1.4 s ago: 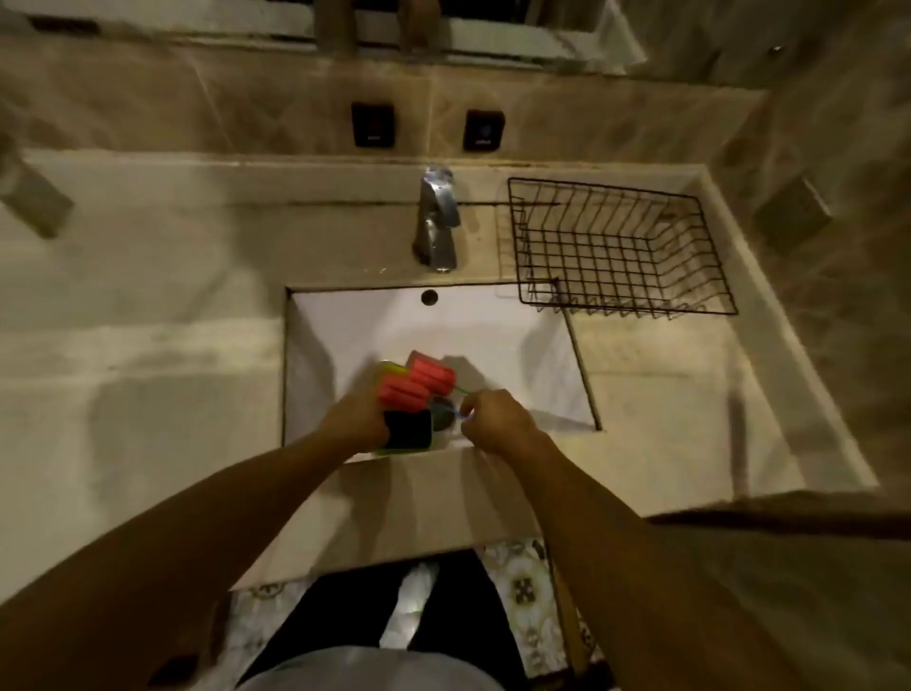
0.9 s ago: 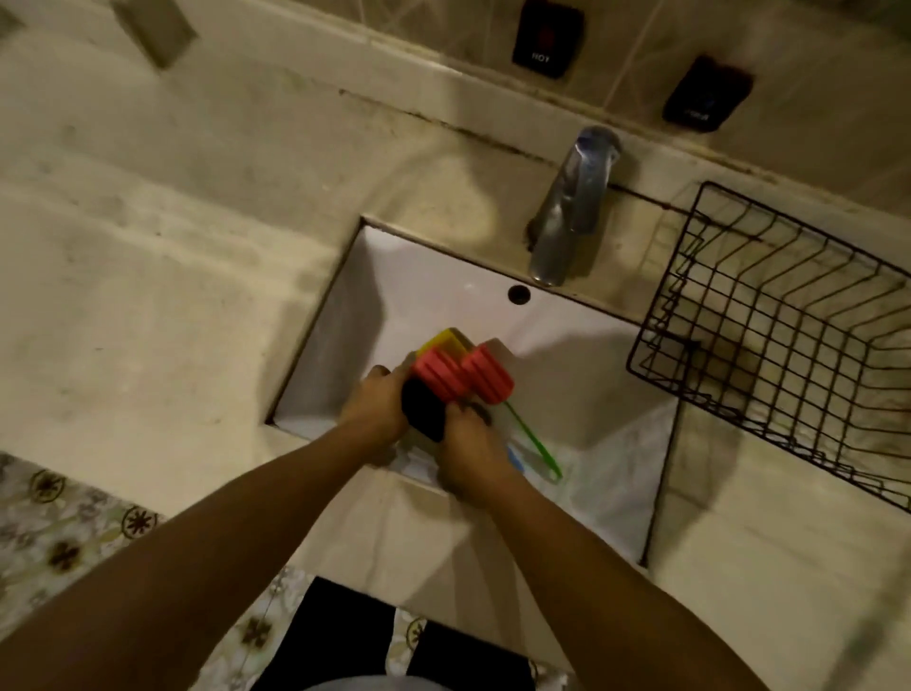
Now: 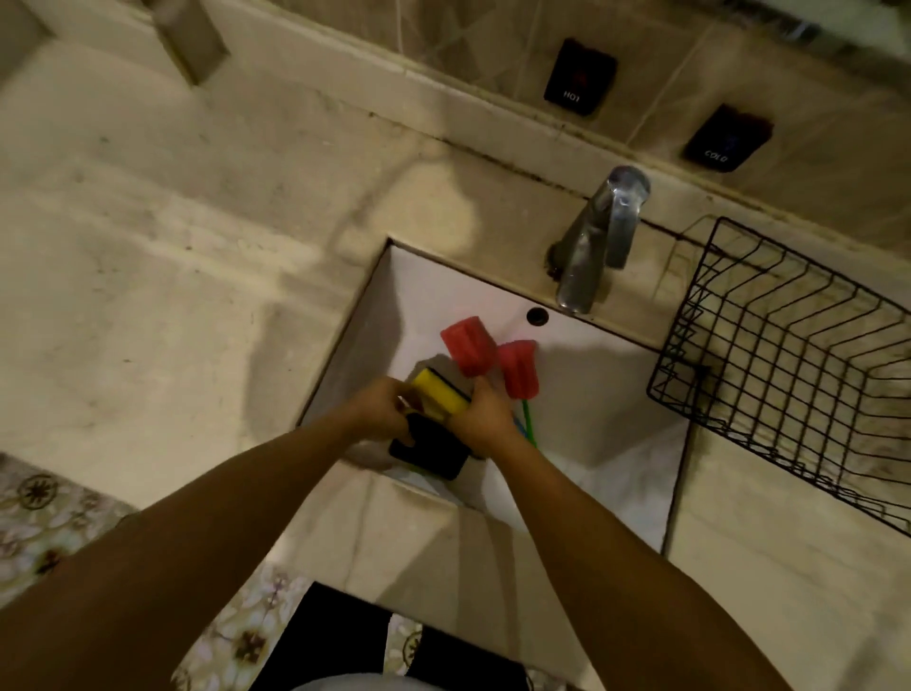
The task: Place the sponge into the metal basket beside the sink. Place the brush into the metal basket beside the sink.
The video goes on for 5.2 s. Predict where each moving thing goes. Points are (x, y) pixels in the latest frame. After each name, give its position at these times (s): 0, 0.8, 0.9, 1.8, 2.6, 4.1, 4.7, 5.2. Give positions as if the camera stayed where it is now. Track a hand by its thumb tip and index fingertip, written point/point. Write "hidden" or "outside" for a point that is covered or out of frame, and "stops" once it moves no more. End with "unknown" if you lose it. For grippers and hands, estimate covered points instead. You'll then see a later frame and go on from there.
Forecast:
yellow and green sponge: (431, 447) (676, 414) (718, 417) (737, 346) (773, 311) (762, 309) stops
yellow and green sponge: (440, 390) (758, 371) (788, 360) (701, 300) hidden (718, 330) stops
red sponge brush with green handle: (524, 392) (524, 392) (524, 392) (524, 392) (524, 392) (511, 419) (773, 370) (786, 379)
red sponge brush with blue handle: (480, 365) (480, 365) (480, 365) (480, 365) (480, 365) (449, 416) (644, 421) (730, 419)
left hand: (409, 441)/(417, 413) (645, 436)/(674, 386) (696, 432)/(725, 385) (733, 363)/(754, 300) (738, 315)/(760, 260) (515, 442)/(516, 442) (720, 481)/(727, 487) (800, 477)/(807, 481)
right hand: (442, 408)/(467, 382) (768, 405)/(786, 366) (789, 404)/(818, 360) (740, 305)/(746, 291) (822, 401)/(813, 365) (535, 464)/(543, 460) (797, 426)/(782, 401) (837, 415)/(803, 393)

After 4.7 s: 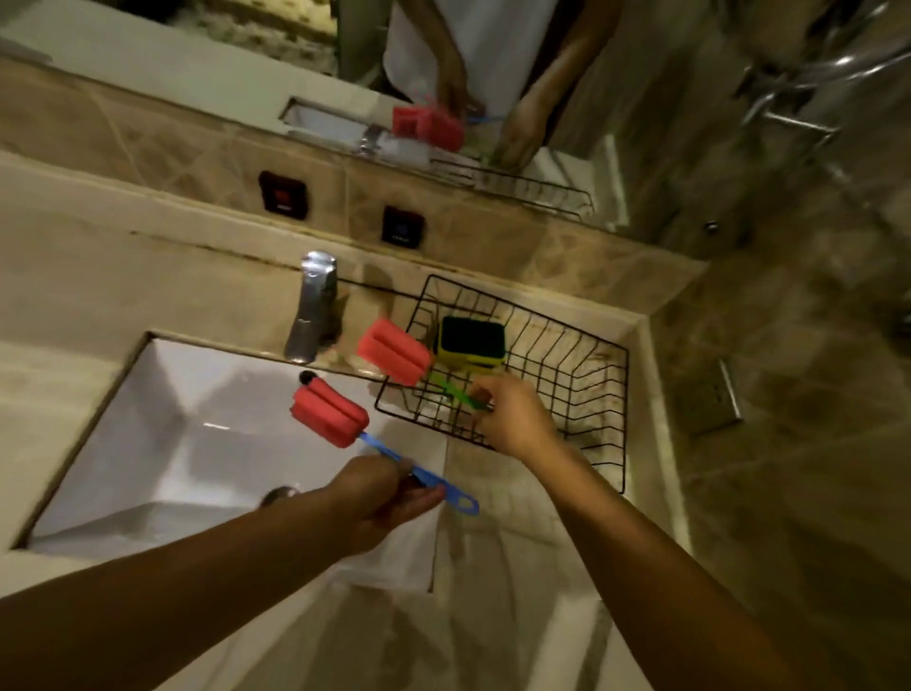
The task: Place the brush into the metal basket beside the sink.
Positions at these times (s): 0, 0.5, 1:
red sponge brush with green handle: (426, 373) (474, 392) (471, 389)
red sponge brush with blue handle: (366, 437) (439, 422) (474, 414)
left hand: (414, 467)/(427, 473) (482, 452)/(494, 455) (526, 435)/(532, 429)
right hand: (479, 415)/(467, 399) (536, 406)/(518, 397) (540, 391)/(535, 390)

